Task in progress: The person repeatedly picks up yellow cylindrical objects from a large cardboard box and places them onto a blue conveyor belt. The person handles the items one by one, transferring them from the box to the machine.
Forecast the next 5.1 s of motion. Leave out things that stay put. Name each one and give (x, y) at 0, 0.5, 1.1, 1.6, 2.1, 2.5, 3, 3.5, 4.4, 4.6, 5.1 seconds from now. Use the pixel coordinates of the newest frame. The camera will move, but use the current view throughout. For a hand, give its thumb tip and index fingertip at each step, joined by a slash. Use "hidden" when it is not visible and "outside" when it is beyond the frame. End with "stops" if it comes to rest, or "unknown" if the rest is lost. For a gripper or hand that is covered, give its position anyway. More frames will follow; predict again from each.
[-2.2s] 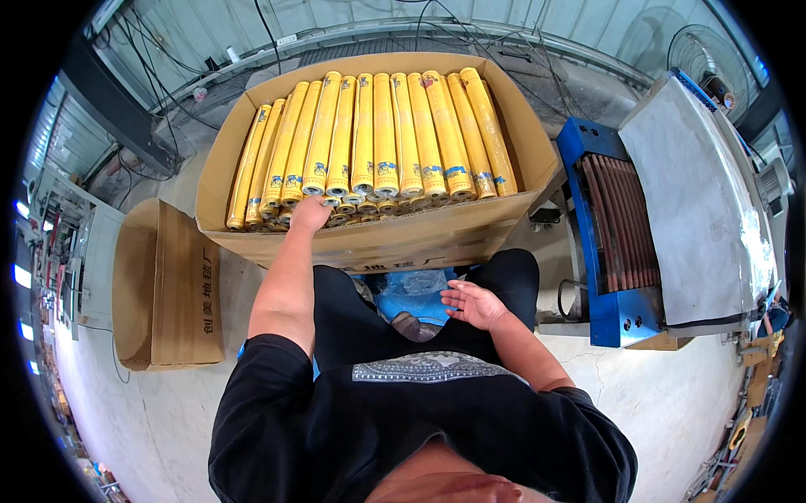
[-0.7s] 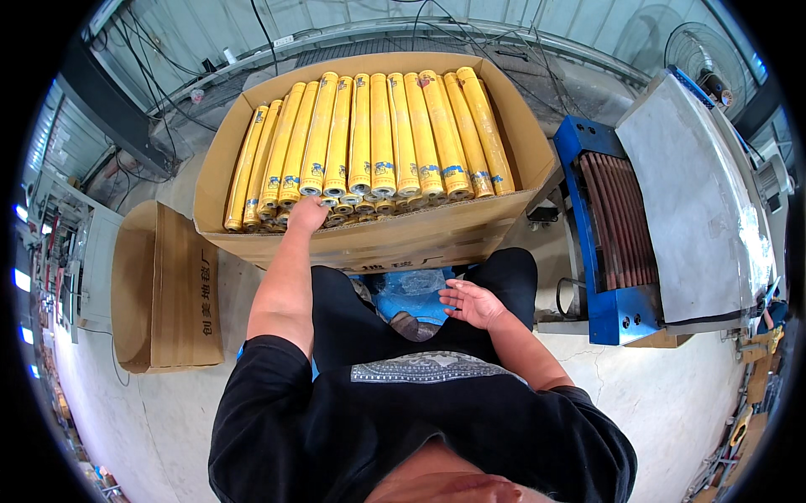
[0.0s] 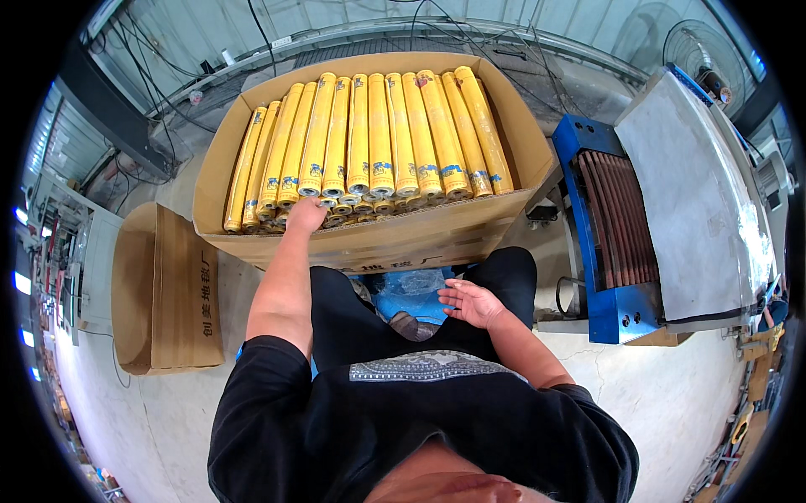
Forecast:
yellow wrapped roll: hidden hidden (631, 238) (616, 237) (563, 234) (396, 132) (345, 124) stops
yellow wrapped roll: hidden hidden hidden hidden hidden hidden (633, 228) (625, 230) (394, 136) (270, 117) (264, 133)
left hand: (324, 209)/(319, 206) (323, 210)/(318, 205) (324, 209)/(319, 206) (321, 210)/(317, 207) (328, 204)/(324, 202) (415, 188)/(397, 159) (359, 191)/(350, 161) (342, 188)/(326, 168) (393, 246)/(373, 198) (282, 186)/(254, 159) (263, 163)/(246, 150)
right hand: (458, 285)/(449, 283) (458, 285)/(449, 282) (521, 258)/(504, 253) (617, 253)/(595, 233) (524, 248)/(516, 237) (387, 245)/(396, 214) (482, 304)/(478, 292) (620, 230)/(599, 221) (416, 305)/(410, 284) (450, 304)/(451, 278) (495, 310)/(499, 295)

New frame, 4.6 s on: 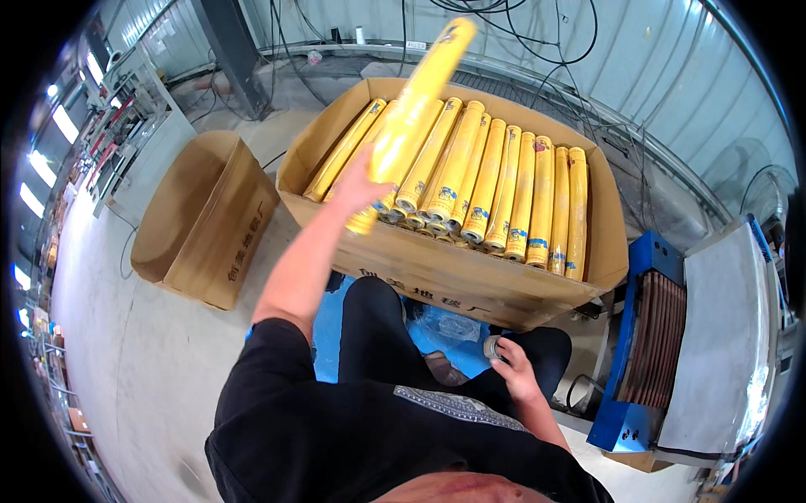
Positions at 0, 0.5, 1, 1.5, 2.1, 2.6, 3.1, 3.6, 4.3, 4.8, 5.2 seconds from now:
yellow wrapped roll: (409, 122) (381, 127) (366, 137) (377, 139) (369, 142) stops
left hand: (392, 191)/(373, 151) (368, 155)/(356, 135) (344, 184)/(333, 190) (362, 200)/(353, 194) (421, 239)/(413, 215) (409, 285)/(394, 256) (368, 330)/(352, 309) (390, 325)/(380, 304) (455, 244)/(456, 217) (502, 264)/(504, 260) (553, 324)/(553, 320)
right hand: (492, 364)/(500, 341) (524, 384)/(533, 372) (523, 377)/(529, 367) (518, 376)/(526, 368) (519, 373)/(527, 366) (577, 310)/(579, 300) (518, 247)/(509, 246) (571, 271)/(556, 270) (633, 376)/(615, 352) (532, 400)/(528, 392) (550, 384)/(540, 383)

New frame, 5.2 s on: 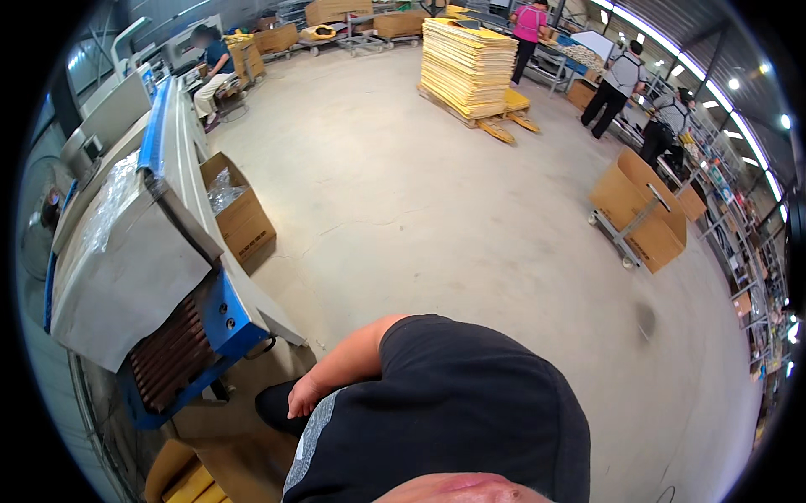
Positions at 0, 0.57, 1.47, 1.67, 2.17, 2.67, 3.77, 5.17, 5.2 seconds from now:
yellow wrapped roll: hidden hidden (145, 381) (145, 381) (145, 381) (166, 378) outside outside outside
yellow wrapped roll: hidden hidden hidden hidden hidden hidden (167, 360) (183, 394) (187, 403)
left hand: (256, 466)/(255, 464) (253, 478)/(253, 477) outside outside outside outside outside outside (253, 500)/outside
right hand: (280, 424)/(288, 422) (274, 419)/(283, 418) (252, 396)/(257, 406) (256, 391)/(260, 402) (202, 364)/(213, 385) (192, 397)/(195, 407) (289, 433)/(294, 441) (204, 405)/(206, 412) (216, 418)/(217, 423)

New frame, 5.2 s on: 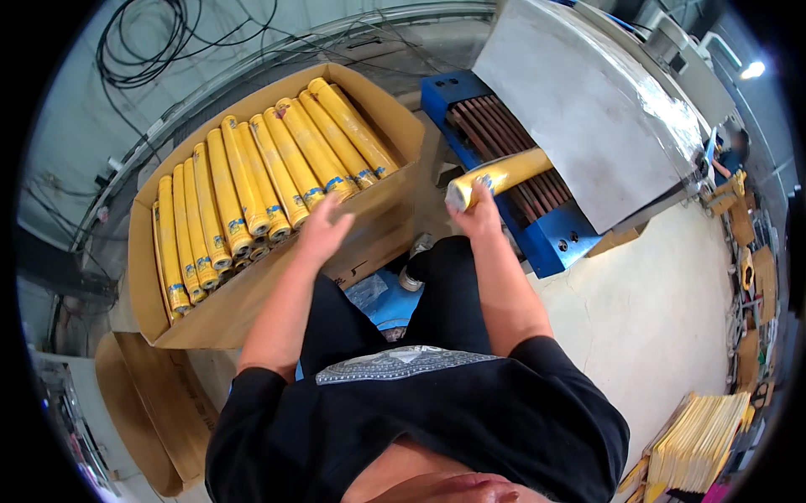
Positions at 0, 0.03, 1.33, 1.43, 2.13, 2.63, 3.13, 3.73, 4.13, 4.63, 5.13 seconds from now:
yellow wrapped roll: (502, 175) (495, 178) (277, 163) (265, 172) (258, 172) hidden hidden hidden hidden hidden (276, 168)
left hand: (352, 215)/(339, 191) (364, 217)/(353, 192) (287, 162)/(278, 160) (290, 178)/(277, 168) (289, 235)/(302, 218) (286, 219)/(281, 196) (393, 198)/(393, 171) (401, 191)/(399, 163) (381, 185)/(375, 157) (334, 175)/(322, 150) (475, 172)/(462, 134)
right hand: (476, 188)/(465, 186) (462, 199)/(453, 196) (363, 292)/(354, 249) (380, 306)/(376, 265) (437, 312)/(438, 294) (439, 316)/(444, 299) (474, 330)/(478, 320) (466, 316)/(470, 307) (459, 318)/(466, 308) (484, 355)/(492, 344) (481, 349)/(492, 335)

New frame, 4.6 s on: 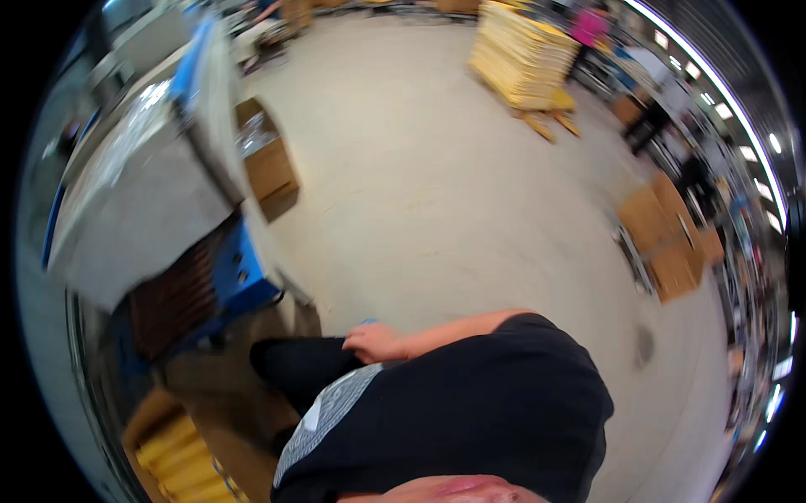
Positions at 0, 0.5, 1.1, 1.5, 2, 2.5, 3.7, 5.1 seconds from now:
yellow wrapped roll: hidden hidden hidden hidden hidden (179, 261) (206, 306) outside
left hand: (213, 460)/(193, 466) (189, 351)/(160, 355) (195, 406)/(180, 405) (200, 405)/(192, 408) (198, 406)/(189, 408) (199, 406)/(190, 409) (212, 341)/(206, 334) outside
right hand: (358, 355)/(347, 347) (352, 358)/(339, 346) (336, 361)/(329, 347) stops

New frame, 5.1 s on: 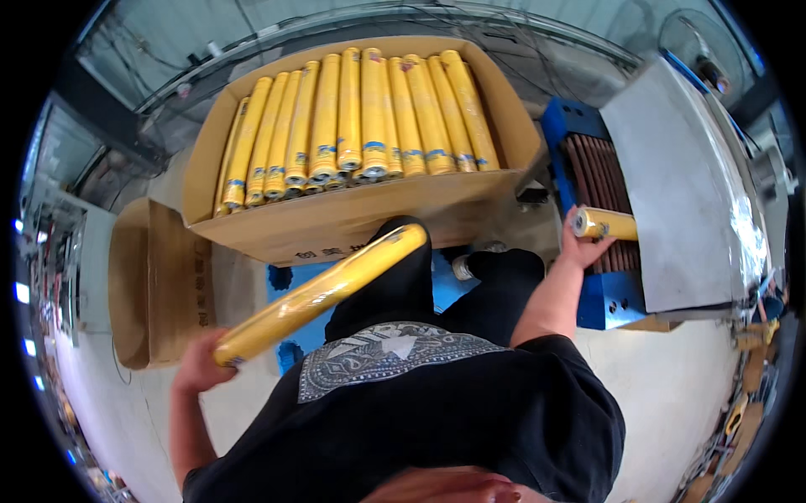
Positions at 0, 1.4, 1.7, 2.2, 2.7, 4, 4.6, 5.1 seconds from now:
yellow wrapped roll: (321, 293) (412, 104) (400, 109) stops
yellow wrapped roll: (607, 224) (447, 105) stops
left hand: (240, 369)/(239, 341) (407, 182)/(410, 149) (408, 182)/(409, 149) (400, 182)/(399, 148) (381, 172)/(385, 142) (373, 165)/(377, 140) (375, 154)/(379, 137) (376, 156)/(380, 140)
right hand: (611, 231)/(597, 213) (483, 146)/(497, 154) (476, 157)/(490, 167) (469, 140)/(482, 134) (489, 300)/(501, 284) (484, 290)/(495, 276) (484, 306)/(502, 287) (483, 305)/(504, 284)

